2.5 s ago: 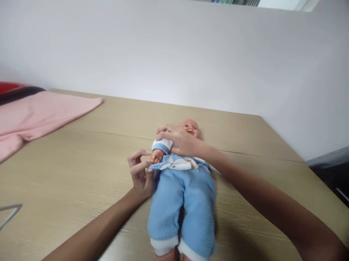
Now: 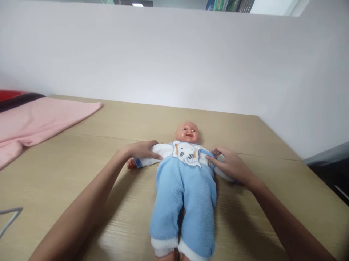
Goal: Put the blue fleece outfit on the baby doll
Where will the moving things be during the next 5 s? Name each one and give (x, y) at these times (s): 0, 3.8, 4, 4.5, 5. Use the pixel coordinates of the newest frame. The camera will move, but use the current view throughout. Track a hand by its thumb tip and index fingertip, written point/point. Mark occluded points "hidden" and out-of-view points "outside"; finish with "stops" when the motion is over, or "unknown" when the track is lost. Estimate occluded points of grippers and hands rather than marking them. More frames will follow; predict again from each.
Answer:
left hand: (162, 158)/(160, 147) (195, 147)/(199, 145) (202, 146)/(202, 143) (163, 163)/(163, 163) (163, 164)/(162, 168)
right hand: (205, 156)/(208, 157) (230, 165)/(224, 163) (231, 164)/(230, 163) (213, 169)/(213, 170) (210, 166)/(210, 169)

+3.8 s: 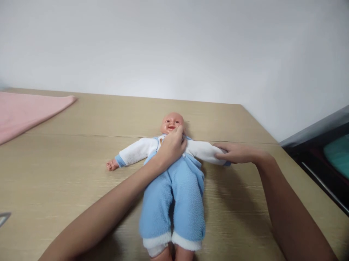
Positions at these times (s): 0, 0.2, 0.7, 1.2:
left hand: (182, 139)/(186, 137) (188, 138)/(188, 135) (148, 158)/(149, 158) (148, 159)/(148, 163)
right hand: (216, 154)/(211, 153) (217, 153)/(216, 152) (200, 159)/(199, 160) (197, 156)/(198, 160)

